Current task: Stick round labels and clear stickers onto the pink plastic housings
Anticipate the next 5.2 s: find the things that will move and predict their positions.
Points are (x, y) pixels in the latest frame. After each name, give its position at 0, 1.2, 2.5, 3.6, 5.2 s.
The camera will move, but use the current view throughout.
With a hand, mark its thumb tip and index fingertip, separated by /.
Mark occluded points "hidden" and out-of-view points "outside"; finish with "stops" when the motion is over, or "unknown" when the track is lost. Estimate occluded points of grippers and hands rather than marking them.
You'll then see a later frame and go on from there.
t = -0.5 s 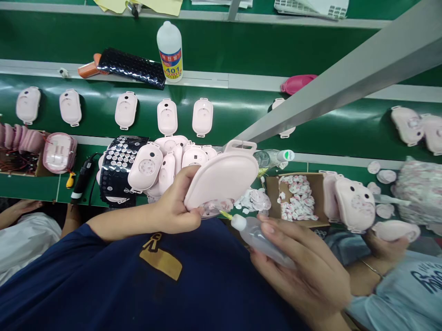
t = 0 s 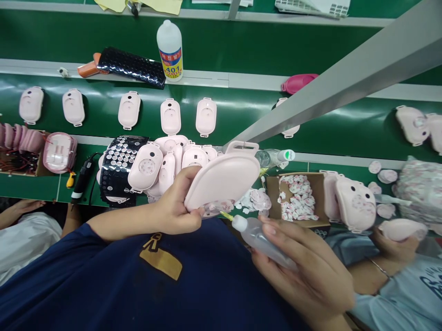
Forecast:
pink plastic housing: (222, 182) (230, 183) (208, 193) (213, 230) hidden
clear glue squeeze bottle: (264, 241) (272, 247) (261, 177) hidden hidden
left hand: (202, 213)/(210, 172) (210, 214)/(217, 170) (212, 218)/(206, 165) (223, 252)/(192, 209) unknown
right hand: (256, 237)/(258, 228) (265, 245)/(267, 236) (263, 185)/(269, 175) unknown

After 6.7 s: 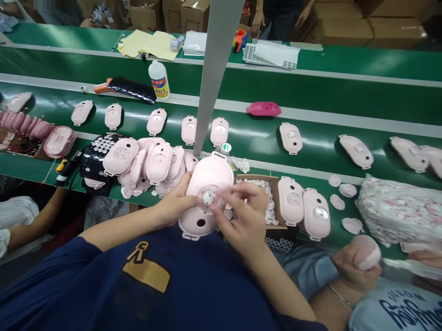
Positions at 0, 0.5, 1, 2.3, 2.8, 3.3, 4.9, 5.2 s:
pink plastic housing: (206, 196) (208, 193) (207, 193) (201, 189) (200, 185) (181, 183) (256, 134) (256, 134)
small white cartoon charm: (209, 198) (207, 202) (204, 202) (199, 195) (197, 193) (181, 195) hidden hidden
pink plastic housing: (219, 131) (219, 131) (219, 131) (219, 131) (219, 131) (219, 131) hidden (224, 162)
left hand: (206, 200)/(204, 172) (206, 208)/(199, 169) (210, 206)/(205, 180) (200, 196)/(204, 170) (202, 198)/(203, 174) (186, 200)/(186, 185) (136, 170)/(139, 171) (154, 161)/(163, 158)
right hand: (216, 204)/(220, 189) (212, 207)/(235, 173) (207, 207)/(234, 173) (200, 201)/(225, 168) (197, 200)/(222, 167) (186, 212)/(192, 187) unknown

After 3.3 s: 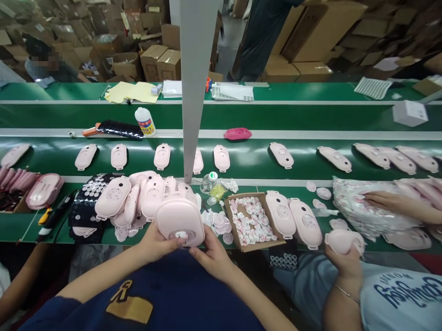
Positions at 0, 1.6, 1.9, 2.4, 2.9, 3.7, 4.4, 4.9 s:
pink plastic housing: (180, 222) (232, 160) stops
pink plastic housing: (221, 157) hidden (203, 184) (142, 203) (90, 188) (147, 199) hidden hidden
black sheet of round stickers: (90, 200) (90, 200) (90, 200) (90, 200) (84, 197) (73, 191) (123, 178) (102, 190)
left hand: (187, 240)/(185, 223) (134, 214)/(136, 212) (152, 203)/(159, 196) (141, 203)/(148, 196) (83, 184)/(91, 175) (69, 197)/(73, 192) (109, 204)/(113, 206) (104, 204)/(106, 208)

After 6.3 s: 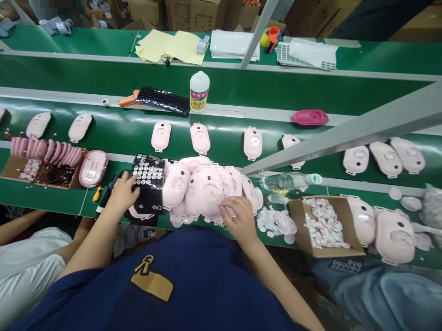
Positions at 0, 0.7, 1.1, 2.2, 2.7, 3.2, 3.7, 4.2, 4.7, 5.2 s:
pink plastic housing: (209, 190) (212, 190) (218, 186) (222, 181) (223, 179) (229, 187) (214, 191) (252, 202) (267, 216) (269, 220)
black round sticker: hidden (216, 195) (226, 192) (223, 188) (223, 187) (212, 181) (203, 177) (233, 186) (251, 195) (249, 195)
left hand: (138, 186)/(139, 173) (209, 190)/(206, 174) (218, 196)/(212, 175) (221, 198)/(212, 176) (224, 195)/(213, 174) (220, 205)/(217, 177) (206, 192)/(197, 175) (240, 199)/(225, 183) (251, 207)/(239, 190) (250, 208)/(238, 189)
right hand: (223, 206)/(220, 207) (216, 194)/(216, 195) (227, 193)/(228, 196) (224, 189)/(226, 194) (225, 187)/(226, 191) (225, 190)/(233, 175) (239, 208)/(243, 195) (281, 222)/(279, 217) (281, 221)/(278, 221) (279, 221)/(275, 220)

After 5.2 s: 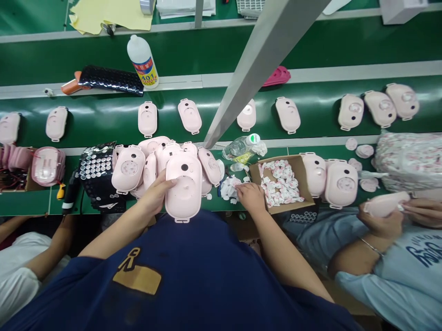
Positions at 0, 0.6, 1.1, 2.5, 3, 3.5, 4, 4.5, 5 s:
clear glue squeeze bottle: (238, 167) hidden hidden (254, 205) (251, 208) (253, 212) (260, 216) stops
pink plastic housing: (183, 186) (198, 185) (199, 184) (200, 183) (193, 183) (194, 178) (201, 180) (204, 180) (204, 178)
black round sticker: (184, 167) (199, 167) (200, 166) (206, 176) (190, 169) (201, 176) (211, 181) (216, 183) (215, 181)
round pink patterned label: hidden (198, 190) (202, 187) (203, 196) (195, 192) (202, 197) (208, 198) stops
left hand: (178, 179)/(179, 164) (189, 175)/(192, 165) (194, 181)/(191, 166) (194, 198)/(190, 170) (188, 192)/(178, 169) (192, 200)/(181, 170) (196, 205)/(185, 174) (197, 206)/(189, 174) (197, 205)/(190, 172)
right hand: (238, 189)/(236, 188) (202, 211)/(193, 196) (214, 213)/(208, 192) (249, 203)/(245, 198) (245, 207)/(243, 201) (250, 209)/(247, 204) (258, 210)/(251, 207) (258, 211)/(252, 209) (255, 212)/(248, 206)

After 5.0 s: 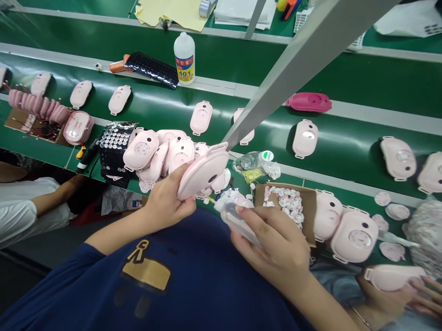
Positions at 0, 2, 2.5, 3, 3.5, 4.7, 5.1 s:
clear glue squeeze bottle: (239, 222) (244, 182) (244, 182) (244, 182) (244, 182) hidden hidden
pink plastic housing: (203, 173) (191, 158) (205, 171) (210, 181) (216, 183) (221, 185) (225, 187)
black round sticker: (212, 178) (196, 150) (211, 158) (216, 165) (222, 168) (229, 171) (233, 173)
round pink patterned label: (204, 192) (193, 172) (206, 178) (210, 186) (216, 191) (221, 195) (224, 197)
small white cartoon charm: hidden (272, 204) (289, 198) (236, 194) (224, 190) (221, 194) (225, 196)
left hand: (188, 195)/(191, 162) (190, 169)/(184, 146) (205, 174)/(197, 153) (210, 182)/(203, 163) (216, 188)/(211, 163) (222, 193)/(215, 162) (216, 194)/(215, 160)
right hand: (240, 218)/(233, 209) (276, 210)/(273, 206) (291, 201)/(294, 201) (235, 201)/(233, 187) (225, 200)/(222, 196) (227, 195)/(238, 164) (234, 201)/(243, 165)

